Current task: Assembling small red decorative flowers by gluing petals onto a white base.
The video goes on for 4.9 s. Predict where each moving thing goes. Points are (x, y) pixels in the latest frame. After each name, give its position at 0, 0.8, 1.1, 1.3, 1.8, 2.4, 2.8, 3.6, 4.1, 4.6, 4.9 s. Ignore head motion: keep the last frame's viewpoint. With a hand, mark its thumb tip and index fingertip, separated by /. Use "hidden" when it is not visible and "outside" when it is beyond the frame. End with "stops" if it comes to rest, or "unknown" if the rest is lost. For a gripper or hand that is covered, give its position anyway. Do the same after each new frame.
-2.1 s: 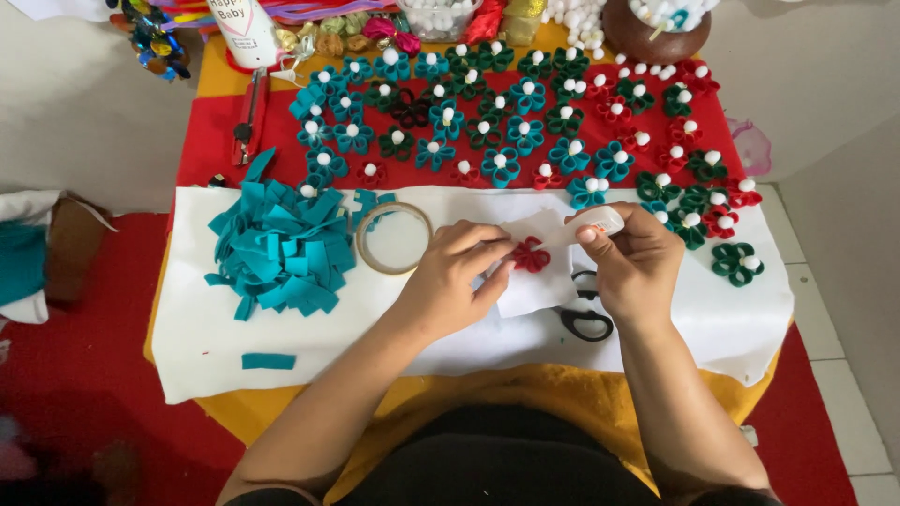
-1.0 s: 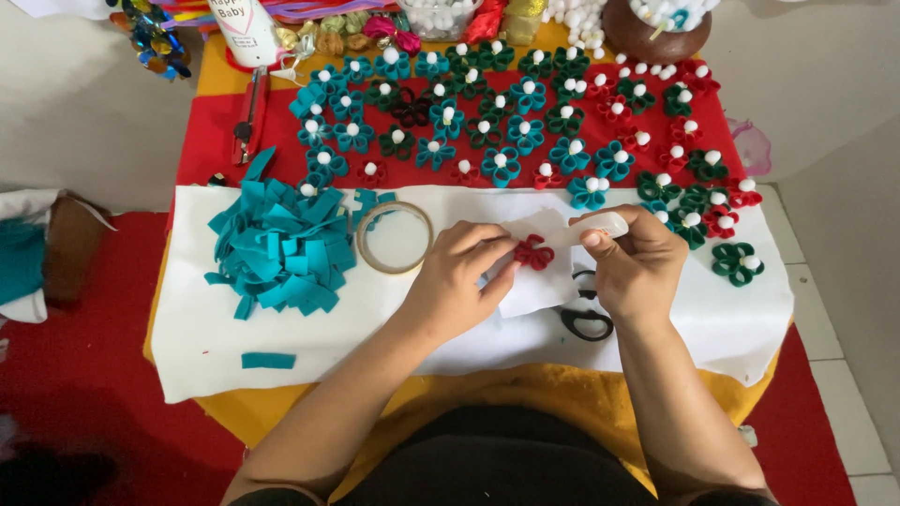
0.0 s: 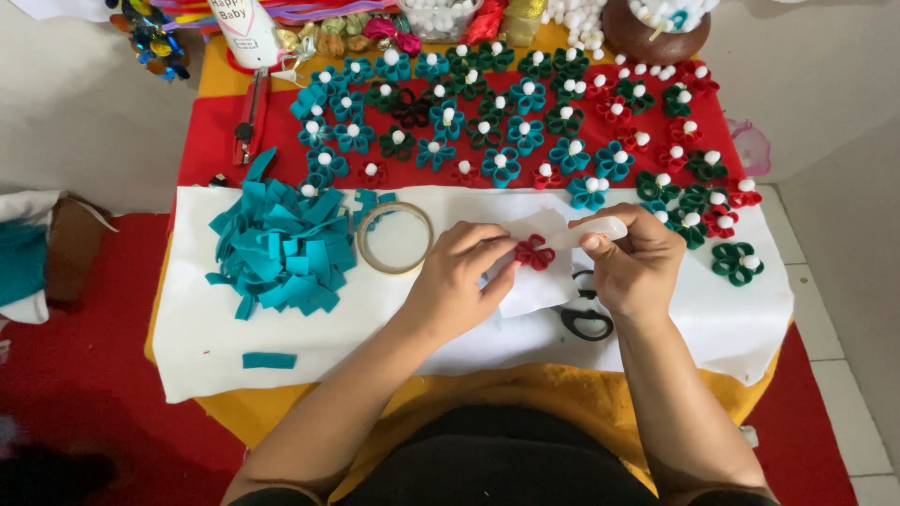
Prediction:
small white glue bottle: (596, 231) (594, 217) (590, 217) (588, 217) (585, 220) (585, 221) (599, 215) (581, 230) (576, 231) (583, 234) (584, 234)
left hand: (516, 261)/(518, 245) (515, 262)/(519, 244) (506, 256)/(516, 244) (485, 247)/(510, 235) (543, 280)/(517, 220) (547, 271)/(533, 231) (548, 265)/(529, 238) (554, 270)/(530, 240) stops
right hand: (582, 231)/(591, 230) (600, 209)/(596, 207) (595, 209)/(601, 188) (598, 208)/(599, 193) (601, 207)/(596, 200) (599, 211)/(595, 204) (611, 207)/(608, 196) (561, 235)/(572, 226) stops

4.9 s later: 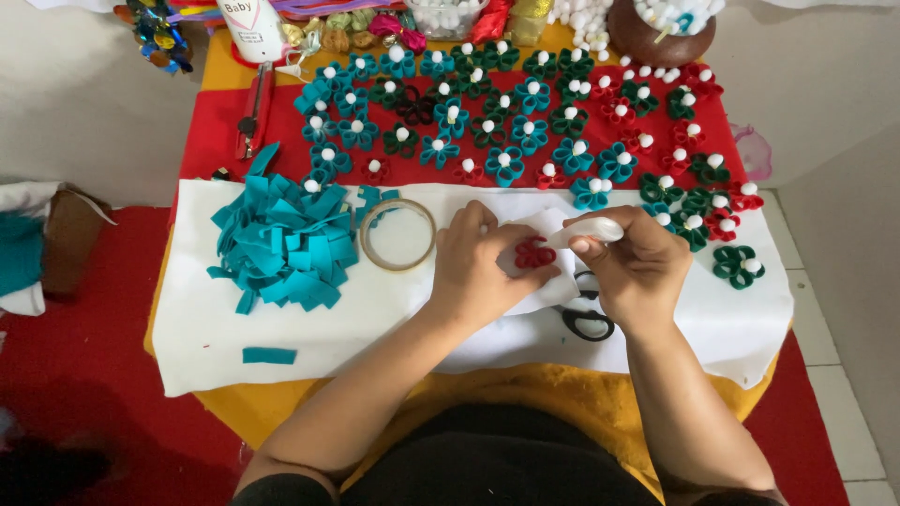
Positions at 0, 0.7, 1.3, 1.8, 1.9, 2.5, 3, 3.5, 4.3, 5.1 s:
small white glue bottle: (589, 232) (600, 226) (710, 225) (798, 238) (777, 242) (655, 294) (607, 306) (607, 305) (606, 309) (618, 303)
small white pom-pom: hidden hidden hidden (402, 292) (422, 292) (509, 291) (518, 297) stops
left hand: (558, 268)/(532, 239) (558, 271)/(531, 236) (531, 287)/(506, 226) (398, 307)/(428, 282) (422, 301)/(438, 273) (506, 299)/(514, 276) (517, 307)/(505, 264) stops
right hand: (569, 232)/(579, 229) (591, 227)/(601, 221) (716, 231)/(735, 222) (806, 250)/(832, 239) (787, 250)/(812, 236) (660, 306)/(666, 290) (605, 322)/(617, 293) (601, 320)/(620, 297) (603, 322)/(620, 301) (616, 319)/(630, 295)

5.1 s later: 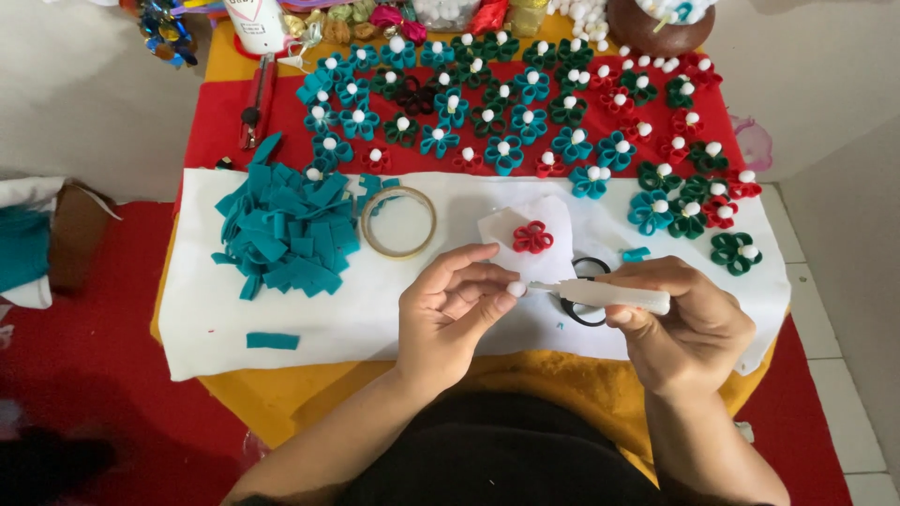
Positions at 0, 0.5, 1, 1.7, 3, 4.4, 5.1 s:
small white glue bottle: (612, 295) (745, 259) (850, 263) (862, 263) (798, 246) hidden hidden
small white pom-pom: (516, 290) (514, 270) (535, 237) stops
left hand: (515, 299)/(499, 253) (512, 280)/(500, 236) (527, 237)/(567, 195) (533, 231)/(581, 193) (524, 232)/(579, 195) (516, 255)/(511, 243) (510, 248)/(516, 234)
right hand: (610, 310)/(624, 287) (750, 265)/(737, 256) (854, 273)/(849, 263) (858, 286)/(864, 274) (751, 241)/(783, 222) (570, 264)/(572, 241) (552, 251)/(551, 223)

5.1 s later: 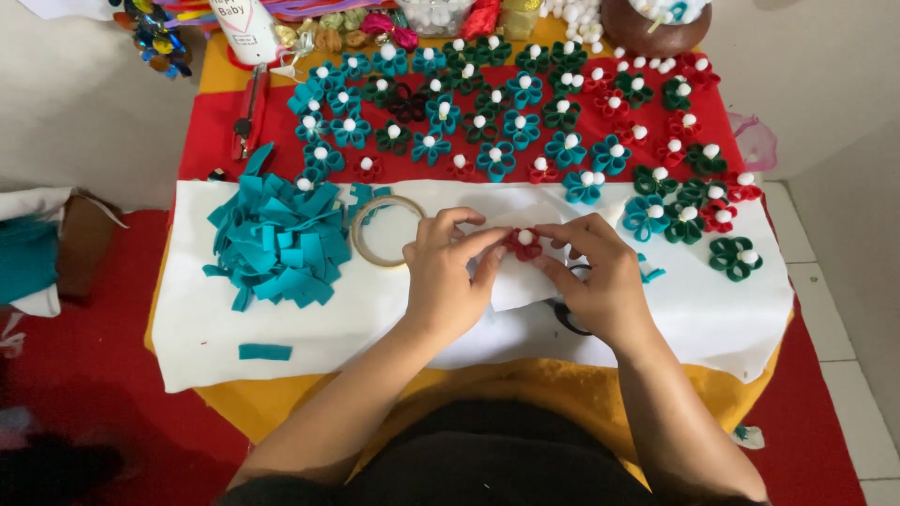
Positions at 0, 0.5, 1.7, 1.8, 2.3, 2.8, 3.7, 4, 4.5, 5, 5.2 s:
left hand: (498, 251)/(504, 237) (517, 269)/(493, 245) (511, 269)/(502, 234) (512, 267)/(505, 235) (506, 271)/(490, 250) (505, 269)/(492, 246) (499, 274)/(497, 244) (498, 275)/(499, 244) (504, 272)/(497, 244) (512, 256)/(510, 245) (516, 249)/(513, 247)
right hand: (540, 254)/(538, 225) (549, 257)/(556, 239) (538, 260)/(536, 224) (538, 257)/(534, 222) (536, 257)/(532, 231) (534, 262)/(533, 221) (519, 271)/(517, 229) (520, 276)/(522, 229) (515, 278)/(517, 250) (584, 263)/(587, 253) (617, 285)/(621, 286)

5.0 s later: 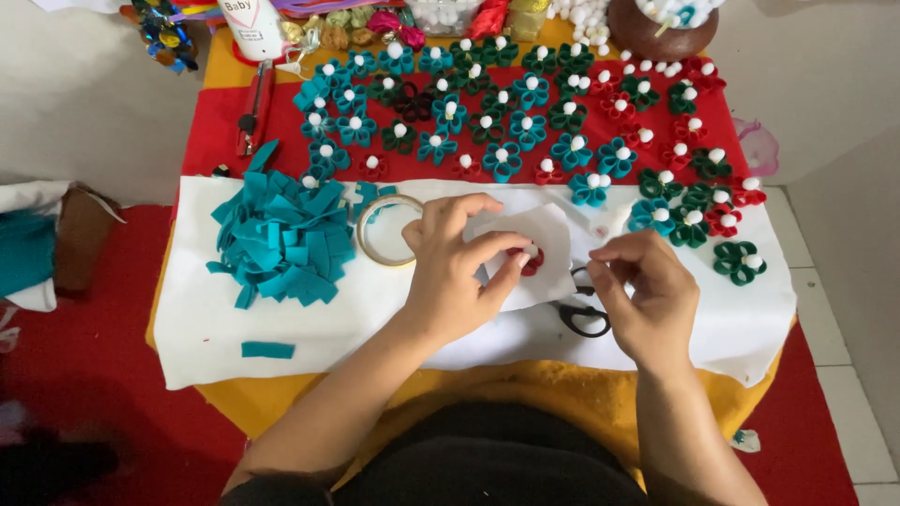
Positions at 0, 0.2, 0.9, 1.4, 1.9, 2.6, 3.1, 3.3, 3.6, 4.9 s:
red felt flower: (530, 260) (533, 262) (536, 258) (574, 315) (454, 242) (259, 124) (299, 69) (302, 68) (302, 72) (297, 85)
small white pom-pom: (532, 250) (533, 253) (538, 249) hidden hidden hidden hidden hidden hidden (297, 78)
red utility knife: (255, 110) (255, 110) (255, 110) (255, 110) (255, 110) hidden hidden hidden hidden (234, 106)
left hand: (522, 256)/(521, 245) (525, 250)/(523, 247) (495, 242)/(519, 247) (548, 311)/(575, 284) (624, 485)/(646, 486) (242, 136)/(252, 88) (286, 62)/(275, 49) (292, 70)/(268, 40) (300, 83)/(281, 60) (252, 121)/(223, 120)
right hand: (593, 265)/(596, 255) (625, 287)/(629, 288) (726, 253)/(729, 254) (720, 247)/(731, 243) (721, 243)/(730, 242) (717, 246)/(730, 241) (716, 250)/(729, 244) stops

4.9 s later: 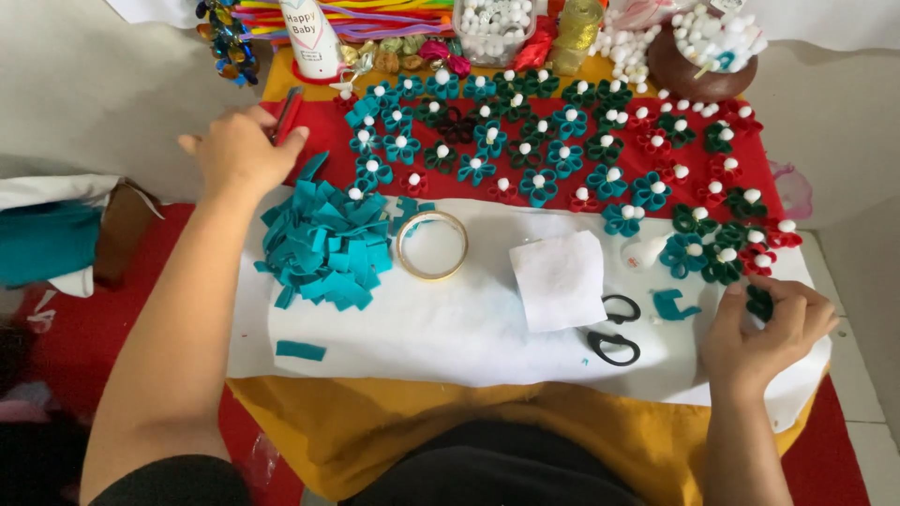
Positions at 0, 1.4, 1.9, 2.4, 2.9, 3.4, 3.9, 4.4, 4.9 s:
left hand: (302, 131)/(275, 129) (423, 182)/(411, 176) (420, 177)/(410, 165) (453, 145)/(450, 145) (450, 168)/(478, 162) (470, 162)/(467, 165) (448, 159)/(454, 167) (447, 153)/(453, 165) (495, 168)/(492, 159)
right hand: (743, 290)/(756, 285) (772, 310)/(826, 306) (795, 301)/(827, 312) (775, 304)/(779, 300) (765, 328)/(801, 336) (769, 319)/(800, 331) (764, 324)/(799, 330) stops

